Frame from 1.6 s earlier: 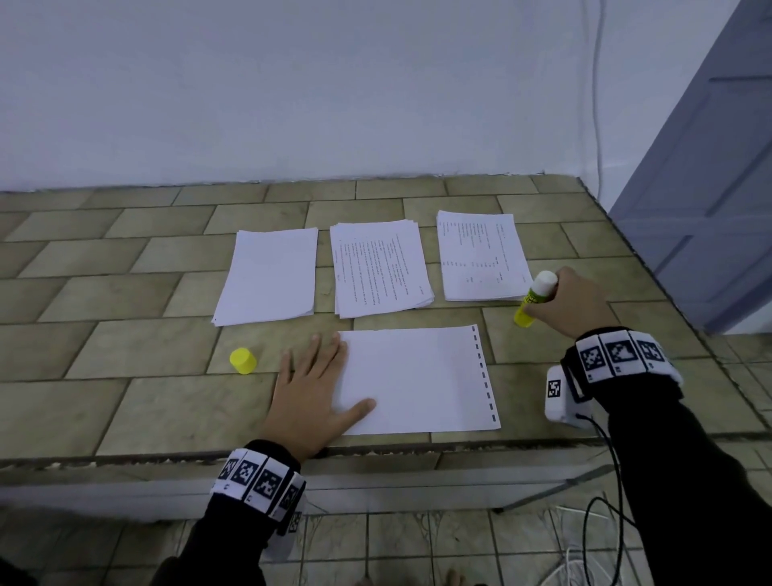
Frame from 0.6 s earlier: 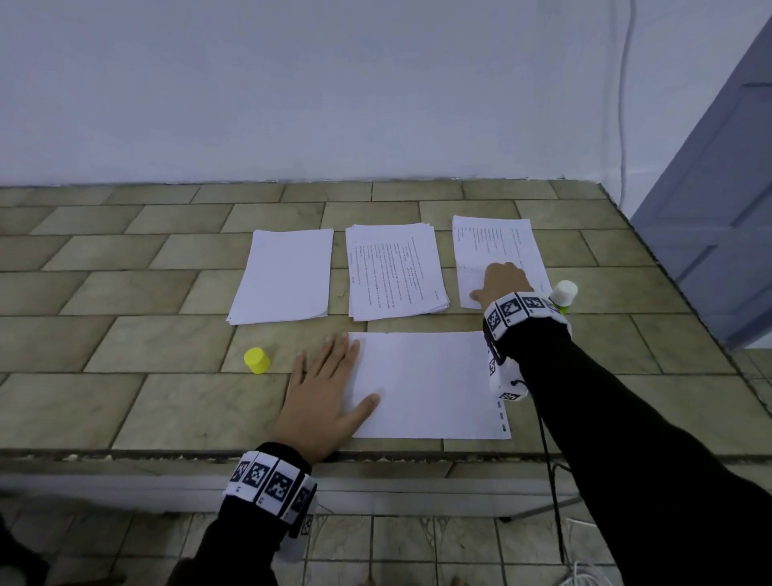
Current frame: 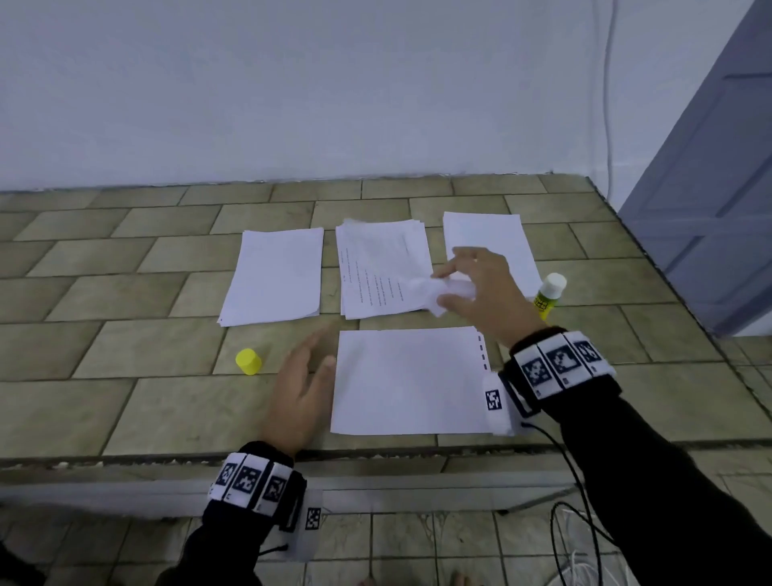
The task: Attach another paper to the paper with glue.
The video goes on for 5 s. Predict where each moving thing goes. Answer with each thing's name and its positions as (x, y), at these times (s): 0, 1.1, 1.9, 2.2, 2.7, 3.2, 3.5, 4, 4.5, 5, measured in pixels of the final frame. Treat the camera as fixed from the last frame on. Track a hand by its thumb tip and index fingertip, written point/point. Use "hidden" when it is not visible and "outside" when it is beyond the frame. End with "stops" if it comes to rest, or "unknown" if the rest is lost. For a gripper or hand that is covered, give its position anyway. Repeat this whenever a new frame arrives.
sheet with printed table: (404, 266) (413, 367) (416, 376) (416, 376) (417, 376) (416, 377) (416, 379) (416, 384) stops
left hand: (330, 358)/(326, 329) (354, 368)/(362, 359) (354, 385)/(359, 368) (355, 387)/(359, 369) (355, 389)/(357, 371) (354, 394)/(356, 373) (352, 385)/(352, 352) (381, 373)/(366, 336) (378, 377)/(359, 347) (374, 374)/(353, 342)
right hand: (441, 298)/(435, 276) (479, 377)/(471, 354) (478, 387)/(471, 366) (481, 390)/(473, 366) (479, 388)/(472, 366) (478, 389)/(471, 365) (479, 387)/(469, 363) (419, 378)/(419, 349) (458, 369)/(464, 329) (391, 386)/(405, 356)

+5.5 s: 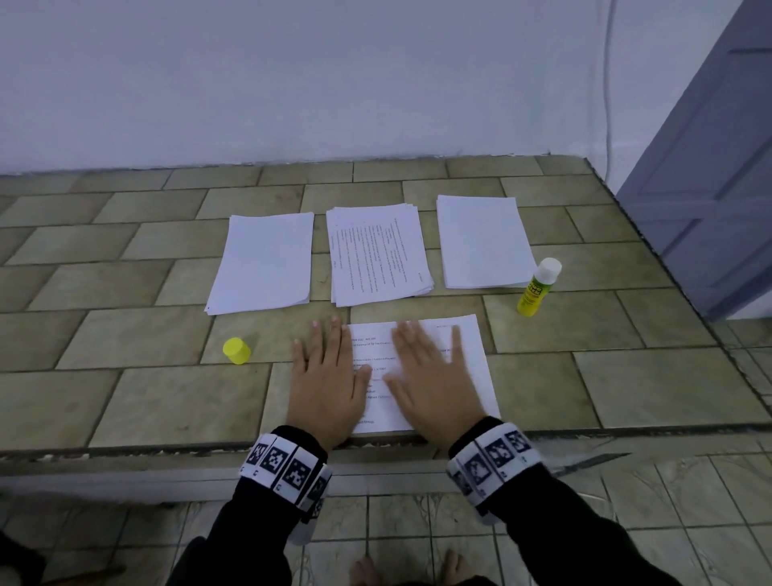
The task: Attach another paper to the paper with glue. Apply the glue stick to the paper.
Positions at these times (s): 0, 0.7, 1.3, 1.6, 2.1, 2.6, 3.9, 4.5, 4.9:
sheet with printed table: (410, 375) (412, 374) (413, 375) (413, 304) (381, 253) stops
blank sheet with dashed edge: (263, 262) (263, 262) (263, 262) (263, 262) (263, 262) (263, 262) (261, 261) (260, 224) (396, 310)
left hand: (366, 363)/(343, 333) (368, 357)/(343, 328) (372, 361)/(343, 322) (368, 359)/(342, 314) (370, 361)/(350, 319) (369, 360)/(358, 324) (299, 292)/(275, 275) (263, 235)/(251, 244) (380, 359)/(386, 325)
right hand: (389, 372)/(401, 342) (481, 325)/(479, 313) (464, 312)/(460, 317) (486, 246)/(474, 251) (437, 261)/(435, 264) (422, 277)/(424, 269) (522, 286)/(532, 281) stops

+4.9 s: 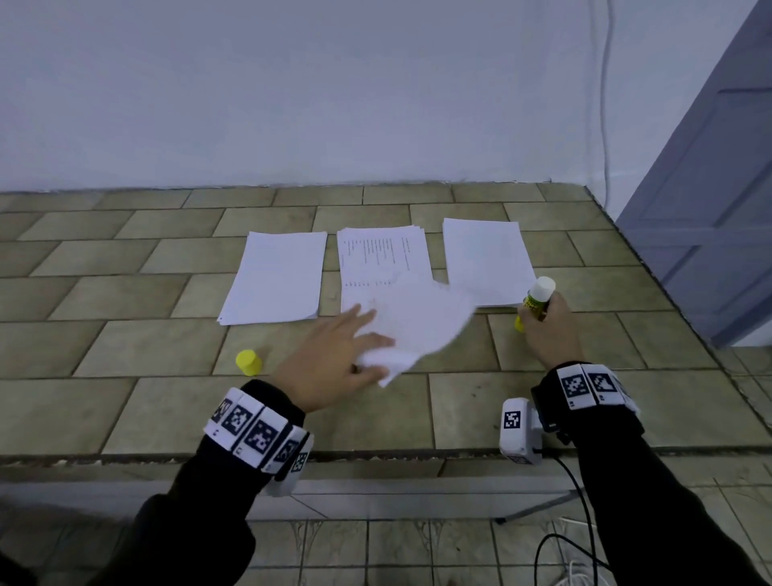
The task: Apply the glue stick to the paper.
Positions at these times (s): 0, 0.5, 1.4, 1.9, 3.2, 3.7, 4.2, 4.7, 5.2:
yellow glue stick: (536, 303) (528, 310) (373, 313) (350, 315) (349, 349) (484, 337) (362, 392) (416, 387) (478, 380)
blank sheet with dashed edge: (408, 321) (414, 382) stops
left hand: (388, 372)/(394, 340) (360, 407)/(382, 366) (369, 376)/(337, 339) (368, 377)/(340, 335) (377, 387)/(337, 334) (376, 386)/(336, 336) (340, 374)/(337, 337) (341, 368)/(338, 336) (342, 368)/(338, 335)
right hand: (523, 307)/(533, 301) (519, 323)/(528, 304) (359, 322)/(371, 310) (345, 328)/(354, 309) (346, 360)/(350, 342) (479, 334)/(493, 352) (352, 401)/(362, 395) (409, 407)/(412, 392) (464, 399)/(465, 381)

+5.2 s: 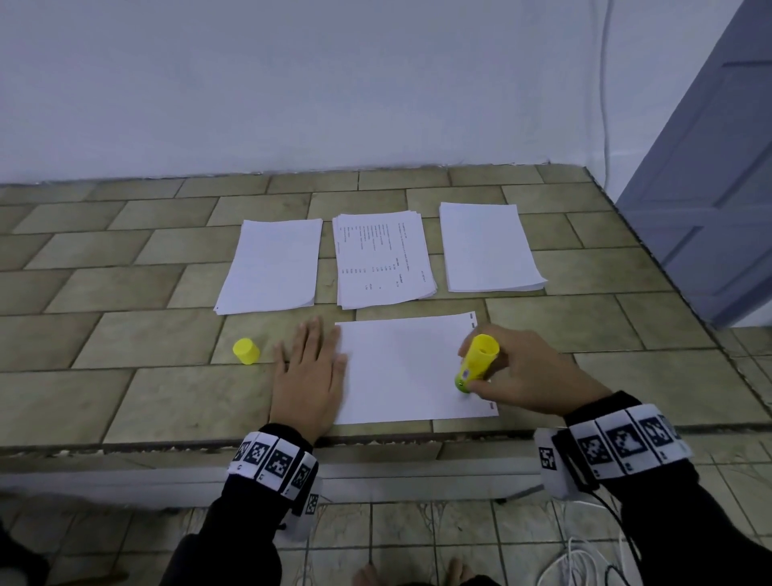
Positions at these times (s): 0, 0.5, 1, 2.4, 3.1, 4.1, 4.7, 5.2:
yellow glue stick: (475, 364) (343, 387) (355, 307) (418, 309) (452, 375) (481, 327) (541, 294) (541, 292)
left hand: (339, 355)/(335, 323) (342, 369)/(330, 325) (332, 356)/(337, 323) (372, 377)/(333, 321) (369, 376)/(322, 324) (374, 380)/(322, 324) (376, 378)/(322, 325) (372, 374)/(324, 325)
right hand: (461, 383)/(462, 365) (341, 398)/(341, 382) (355, 325)/(360, 311) (415, 327)/(421, 318) (445, 392)/(438, 374) (485, 329)/(484, 313) (532, 302)/(556, 289) (464, 250)/(464, 232)

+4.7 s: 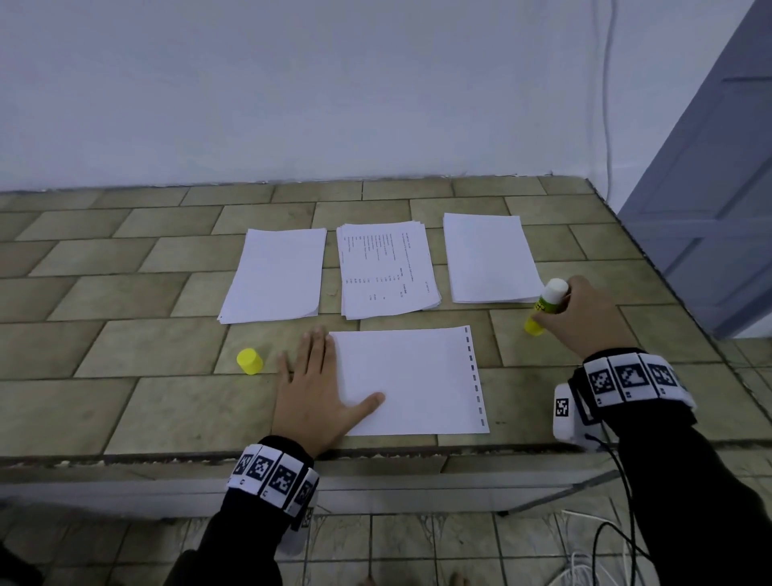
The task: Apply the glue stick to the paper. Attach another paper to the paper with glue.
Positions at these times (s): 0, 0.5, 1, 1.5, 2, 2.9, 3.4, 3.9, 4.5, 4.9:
white sheet with dashed edge: (491, 257) (491, 257) (489, 257) (428, 244) (400, 351) (402, 373) (404, 378) stops
left hand: (381, 390)/(326, 335) (377, 386)/(328, 336) (356, 373)/(332, 328) (333, 360)/(326, 324) (320, 335)/(323, 318) (338, 373)/(346, 357) (341, 390)/(343, 366) (342, 394)/(341, 371) stops
right hand: (537, 314)/(561, 302) (470, 262)/(469, 244) (469, 288)/(481, 284) (445, 276)/(450, 259) (448, 375)/(435, 353) (469, 381)/(460, 361) stops

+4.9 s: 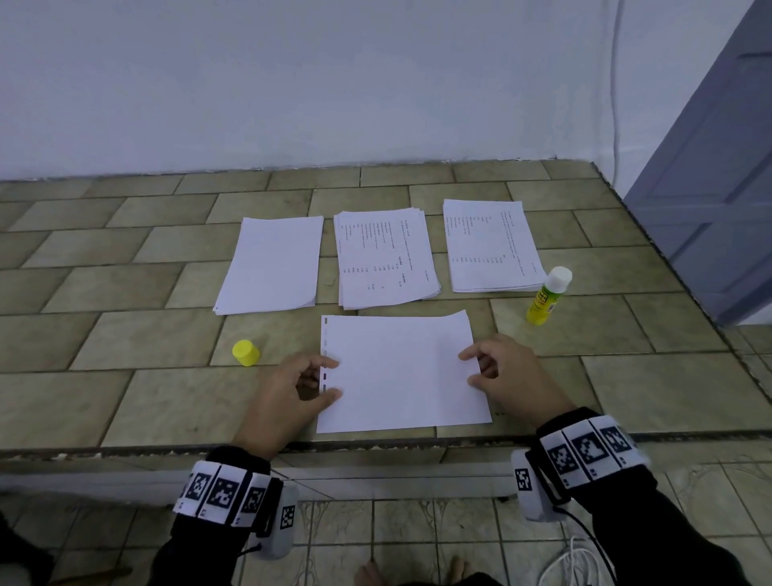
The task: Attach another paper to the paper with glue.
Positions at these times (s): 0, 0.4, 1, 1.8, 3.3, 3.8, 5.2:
white sheet with dashed edge: (402, 372) (403, 373) (398, 379) (400, 379) (409, 379) (404, 280) (384, 257)
left hand: (338, 391)/(336, 366) (353, 356)/(336, 324) (353, 366)/(341, 337) (353, 364)/(341, 333) (353, 362)/(335, 332) (358, 361)/(316, 316) (359, 361)/(324, 323)
right hand: (469, 376)/(458, 356) (468, 371)/(456, 351) (399, 370)/(413, 336) (416, 371)/(433, 331) (459, 330)/(454, 320) (483, 260)/(475, 253) (424, 277)/(422, 273)

